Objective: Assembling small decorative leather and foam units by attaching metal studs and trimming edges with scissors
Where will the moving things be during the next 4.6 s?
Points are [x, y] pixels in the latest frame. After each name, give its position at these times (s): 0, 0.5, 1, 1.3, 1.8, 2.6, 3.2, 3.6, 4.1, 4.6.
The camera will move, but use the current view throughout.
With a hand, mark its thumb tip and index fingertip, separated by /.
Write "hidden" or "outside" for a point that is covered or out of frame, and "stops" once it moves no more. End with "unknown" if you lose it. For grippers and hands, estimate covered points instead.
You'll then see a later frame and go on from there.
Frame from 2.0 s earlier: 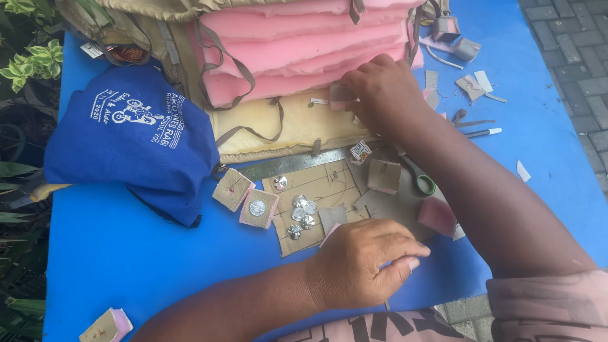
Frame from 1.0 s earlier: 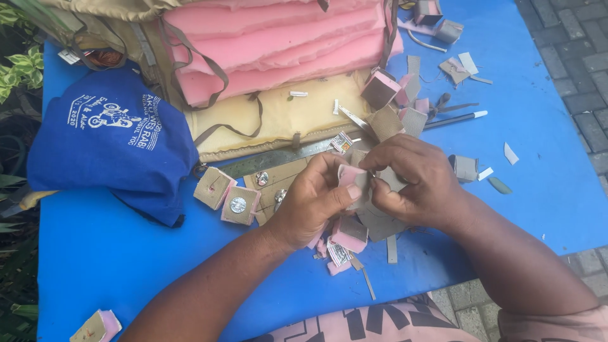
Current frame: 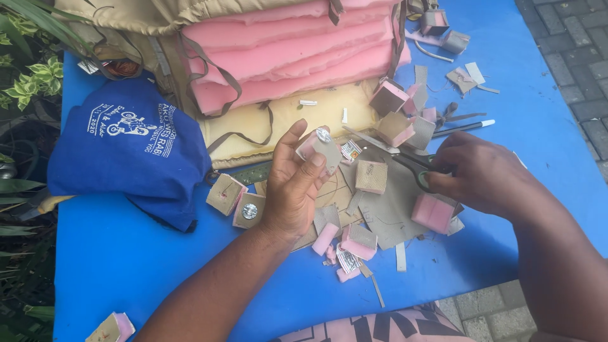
scissors with black and green handles: [404, 159] [376, 176] [366, 174] [370, 181] [403, 169] [392, 130] stops
grey leather and pink foam square: [320, 150] [319, 145] [340, 163] [350, 173] [321, 154] [294, 142] [317, 149] [349, 174] [353, 178] [345, 178]
left hand: [320, 157]/[305, 126] [322, 156]/[309, 121] [349, 185]/[340, 147] [355, 185]/[348, 149] [321, 165]/[320, 130] [296, 153]/[295, 115] [309, 152]/[316, 127] [343, 178]/[354, 156] [352, 185]/[362, 161] [353, 185]/[342, 167]
right hand: [433, 177]/[439, 182] [389, 232]/[417, 210] [369, 221]/[389, 211] [365, 231]/[377, 221] [412, 215]/[415, 184] [361, 213]/[371, 210] [346, 190]/[332, 193] [369, 170]/[360, 155] [401, 184]/[413, 190] [372, 188]/[375, 190]

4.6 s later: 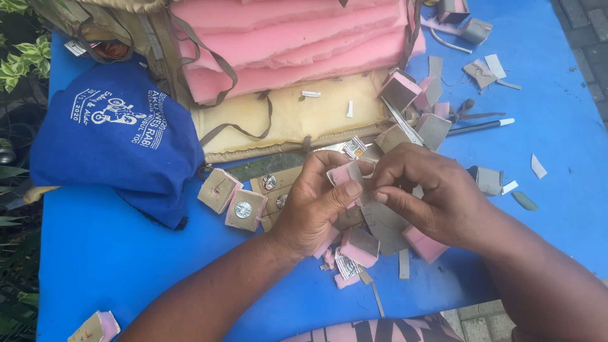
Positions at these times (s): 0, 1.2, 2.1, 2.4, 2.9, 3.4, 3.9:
scissors with black and green handles: [404, 126] [404, 126] [404, 126] [418, 152] [442, 136] [380, 156] [359, 168]
grey leather and pink foam square: [347, 181] [380, 141] [365, 148] stops
tan leather and pink foam square: [245, 210] [245, 210] hidden hidden [293, 149] [310, 143] [322, 152]
left hand: [356, 187]/[345, 167] [418, 295]/[434, 287] [347, 203]/[359, 173] [287, 195]/[291, 188] [317, 148]/[306, 118] [298, 151]/[310, 112] [320, 167]/[330, 119]
right hand: [377, 193]/[380, 195] [393, 140]/[396, 116] [425, 156]/[417, 160] [432, 178]/[458, 188] [473, 157]/[480, 149] [409, 205]/[419, 187] [376, 218]/[398, 184]

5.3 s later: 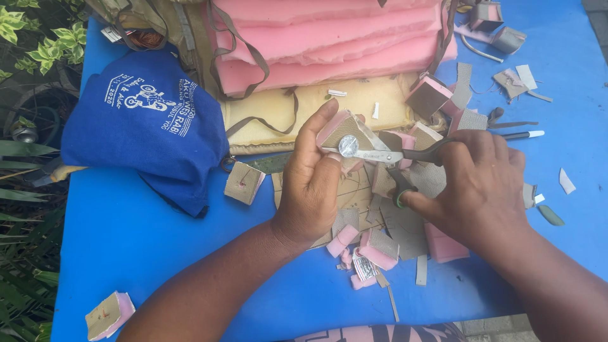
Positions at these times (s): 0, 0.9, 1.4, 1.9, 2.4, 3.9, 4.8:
scissors with black and green handles: [391, 158] [383, 168] [376, 165] [377, 173] [376, 178] [395, 122] [395, 122]
tan leather and pink foam square: [342, 139] [356, 149] [348, 141] [356, 150] [355, 158] [316, 108] [362, 148]
left hand: [331, 156]/[335, 105] [361, 169]/[364, 120] [359, 161]/[354, 123] [356, 168]/[353, 126] [358, 175]/[347, 139] [327, 129]/[305, 89] [367, 172]/[359, 114]
right hand: [408, 198]/[440, 159] [399, 213]/[436, 173] [396, 208]/[422, 175] [392, 219]/[420, 199] [379, 227]/[417, 210] [387, 161]/[393, 179] [396, 157]/[396, 144]

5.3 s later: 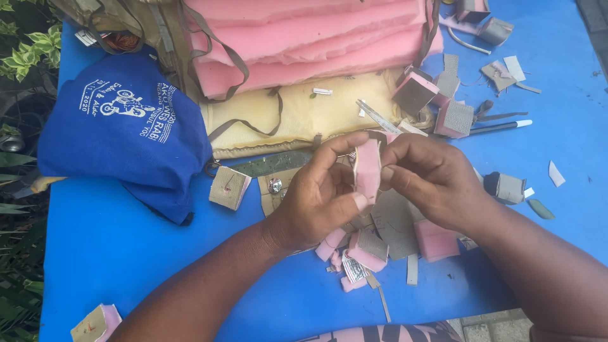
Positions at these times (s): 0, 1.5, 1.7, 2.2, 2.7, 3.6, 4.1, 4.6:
tan leather and pink foam square: [367, 170] [345, 155] [363, 155] [384, 177] [386, 175] hidden hidden [380, 181]
tan leather and pink foam square: [229, 187] [229, 187] [229, 187] [229, 187] [229, 187] [366, 147] [375, 180] [385, 204]
left hand: [364, 200]/[366, 140] [334, 162]/[330, 163] [345, 166]/[347, 156] [354, 169]/[365, 165] [426, 322]/[436, 308] [379, 263]/[382, 232] [380, 205]/[370, 185] [393, 231]/[391, 161]
right hand: [382, 170]/[383, 176] [426, 186]/[427, 199] [420, 201]/[415, 206] [389, 190]/[373, 168] [415, 160]/[420, 165] [387, 146]/[370, 127] [390, 213]/[394, 178] [392, 223]/[402, 211]

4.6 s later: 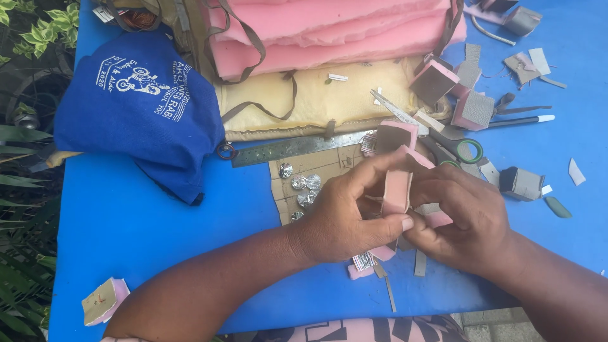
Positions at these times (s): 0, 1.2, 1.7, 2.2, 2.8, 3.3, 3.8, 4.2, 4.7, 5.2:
scissors with black and green handles: [427, 135] [430, 133] [421, 162] [393, 166] [389, 175] [386, 159] [373, 166] [367, 173] [380, 175] [389, 185]
tan leather and pink foam square: [396, 193] [372, 160] [333, 126] [343, 135] [361, 149] [348, 149] [352, 155] [351, 162] [354, 157] [358, 172]
left hand: [403, 220]/[404, 150] [383, 182]/[375, 140] [349, 145]/[324, 102] [360, 158]/[334, 113] [377, 171]/[360, 126] [372, 167]/[346, 116] [347, 160]/[351, 121] [350, 153]/[366, 145] [352, 172]/[374, 130] [357, 188]/[378, 161]
right hand: [403, 212]/[413, 201] [462, 162]/[471, 162] [443, 219]/[443, 196] [430, 219]/[440, 203] [391, 236]/[406, 210] [398, 207]/[435, 167] [393, 212]/[422, 177] [390, 216]/[417, 196] [398, 225]/[409, 225] [429, 236]/[409, 233]

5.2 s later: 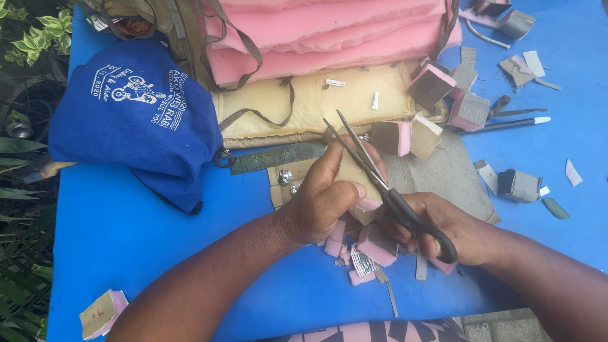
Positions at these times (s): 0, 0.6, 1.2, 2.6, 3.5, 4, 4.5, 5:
scissors with black and green handles: [388, 192] [387, 191] [427, 136] stops
tan leather and pink foam square: [357, 179] [369, 198] [368, 187] [355, 193] [356, 198] [400, 296] [401, 275] [361, 204]
left hand: [356, 195]/[376, 168] [370, 212]/[386, 190] [359, 197]/[389, 161] [342, 168]/[370, 156] [359, 208]/[358, 133] [397, 301]/[444, 284] [400, 276]/[436, 249] [340, 173]/[363, 141]
right hand: [429, 244]/[408, 239] [435, 247]/[422, 242] [450, 176]/[469, 153] [362, 184]/[359, 171] [377, 131]/[372, 135] [304, 175]/[294, 177] [340, 168]/[336, 172] [387, 208]/[380, 199]

